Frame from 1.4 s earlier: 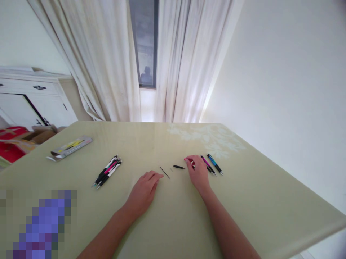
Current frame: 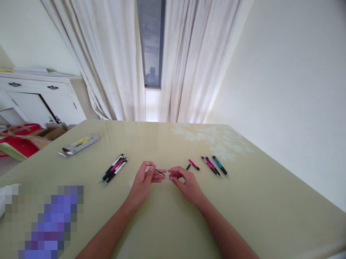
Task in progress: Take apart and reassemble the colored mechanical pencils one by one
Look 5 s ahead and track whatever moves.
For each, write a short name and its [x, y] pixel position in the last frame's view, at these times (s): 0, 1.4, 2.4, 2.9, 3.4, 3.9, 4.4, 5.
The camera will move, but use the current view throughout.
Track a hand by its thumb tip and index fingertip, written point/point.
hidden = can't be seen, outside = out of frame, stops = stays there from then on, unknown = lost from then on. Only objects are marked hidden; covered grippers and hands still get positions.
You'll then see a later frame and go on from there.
pink pen barrel: [194, 165] [194, 165] [194, 165] [194, 165] [187, 166] [181, 168] [173, 177] [173, 179]
black pen grip with tip: [188, 167] [188, 167] [169, 176] [169, 176] [164, 182] [155, 177] [158, 182] [159, 180]
thin black pen refill: [158, 171] [165, 178] [156, 170] [159, 171] [160, 172] [161, 172] [163, 180] hidden
left hand: [155, 165]/[154, 168] [167, 177]/[170, 179] [154, 165]/[155, 166] [156, 167]/[158, 168] [162, 172]/[163, 166] [163, 174]/[163, 176] [165, 181]/[165, 177] [165, 179]/[165, 179]
right hand: [171, 177]/[168, 173] [166, 180]/[169, 170] [173, 179]/[168, 175] [173, 179]/[169, 174] [184, 167]/[185, 160] [182, 169]/[181, 168] [174, 176]/[173, 177] [172, 180]/[172, 179]

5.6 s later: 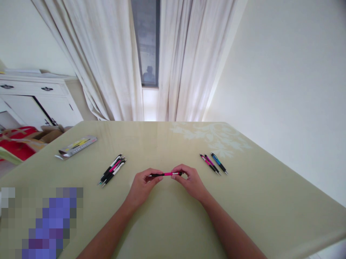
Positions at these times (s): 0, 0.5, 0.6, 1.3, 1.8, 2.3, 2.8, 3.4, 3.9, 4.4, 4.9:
black pen grip with tip: [157, 175] [158, 178] [158, 177] [163, 175] stops
right hand: [172, 175]/[172, 174] [171, 176]/[170, 177] [172, 176]/[170, 178] [175, 169]/[175, 182] [175, 170]/[174, 176] [174, 171]/[174, 175] [174, 170]/[175, 176] [175, 169]/[175, 175] stops

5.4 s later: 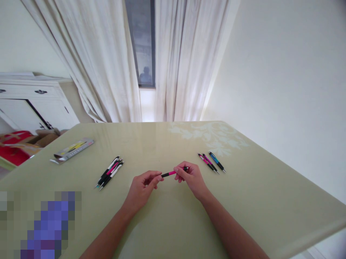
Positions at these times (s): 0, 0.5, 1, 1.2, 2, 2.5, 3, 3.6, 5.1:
pink pen barrel: [176, 171] [177, 171] [177, 171] [178, 169] [203, 159] stops
black pen grip with tip: [165, 175] [165, 177] [165, 178] [165, 178] [211, 166] stops
white pen barrel: hidden hidden hidden hidden [121, 167] [165, 178] [167, 179] [171, 177] [172, 176]
black pen grip with tip: hidden hidden hidden hidden hidden hidden [154, 183] [159, 178] [162, 178]
left hand: [161, 177]/[162, 176] [163, 180]/[164, 179] [163, 180]/[163, 179] [165, 181]/[165, 179] [118, 170]/[117, 168] [159, 178]/[163, 177] [161, 182]/[163, 178] [159, 178]/[161, 176] [160, 179]/[161, 180]
right hand: [174, 167]/[175, 172] [173, 170]/[174, 167] [172, 174]/[171, 166] [171, 175]/[167, 172] [214, 159]/[212, 158] [176, 172]/[175, 169] [171, 177]/[170, 181] [172, 176]/[173, 182] [174, 174]/[175, 180]

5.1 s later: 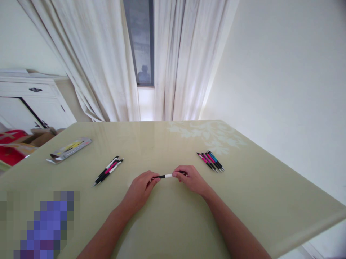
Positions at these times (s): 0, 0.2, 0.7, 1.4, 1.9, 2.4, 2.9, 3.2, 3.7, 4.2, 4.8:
white pen barrel: [171, 175] [171, 176] [173, 175] [170, 177] [170, 176] [170, 178] [170, 178] [172, 174] [184, 162] [189, 161] [189, 161]
black pen grip with tip: [161, 177] [161, 178] [162, 176] [162, 179] [158, 179] [160, 179] [161, 181] [160, 177] [149, 175] [153, 178] [152, 176]
thin black pen refill: hidden hidden hidden hidden hidden hidden hidden [164, 176] [157, 173] [162, 176] [172, 166]
right hand: [173, 173]/[174, 179] [173, 174]/[173, 180] [174, 172]/[175, 180] [171, 176]/[172, 182] [171, 175]/[172, 180] [171, 175]/[172, 181] [171, 175]/[172, 181] [174, 172]/[174, 177] [185, 162]/[184, 164] [175, 171]/[174, 167] [180, 170]/[180, 172]

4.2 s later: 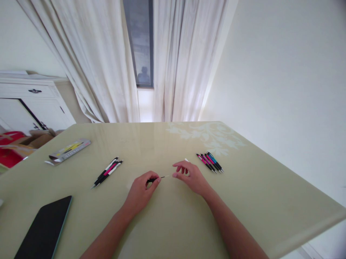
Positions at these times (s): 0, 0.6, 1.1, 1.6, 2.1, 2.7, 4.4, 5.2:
black pen grip with tip: [152, 180] [151, 178] [156, 184] [156, 185] [157, 183] [157, 186] [182, 164] [182, 165]
thin black pen refill: [162, 177] [171, 167] [168, 166] stops
left hand: [160, 178]/[160, 181] [158, 176]/[159, 179] [164, 183]/[163, 185] [160, 182]/[167, 178] [162, 181]/[165, 174] [154, 188]/[162, 170] [172, 218]/[167, 230] [162, 183]/[162, 193]
right hand: [174, 173]/[174, 168] [179, 171]/[180, 173] [163, 181]/[162, 184] [163, 180]/[164, 182] [176, 167]/[177, 169] [159, 189]/[160, 188] [184, 162]/[182, 162] [171, 171]/[170, 172]

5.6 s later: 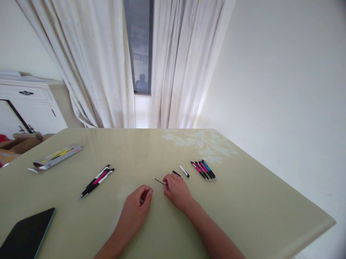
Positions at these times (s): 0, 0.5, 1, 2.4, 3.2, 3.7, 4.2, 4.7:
black pen grip with tip: [176, 173] [176, 173] [176, 173] [175, 175] [162, 183] [162, 184] [158, 190] [153, 194]
thin black pen refill: [159, 181] [153, 194] [155, 189] [156, 191] [150, 191] [152, 190] [152, 193] [143, 195]
left hand: [152, 190]/[153, 195] [157, 197]/[160, 190] [147, 187]/[150, 184] [152, 192]/[149, 190] [149, 186]/[147, 190] [152, 192]/[158, 192] [153, 195]/[159, 193] [152, 196]/[152, 188]
right hand: [168, 185]/[164, 183] [157, 193]/[160, 189] [163, 191]/[163, 191] [177, 177]/[173, 173] [164, 185]/[160, 183] [162, 185]/[156, 183] [161, 190]/[153, 189] [156, 195]/[156, 189]

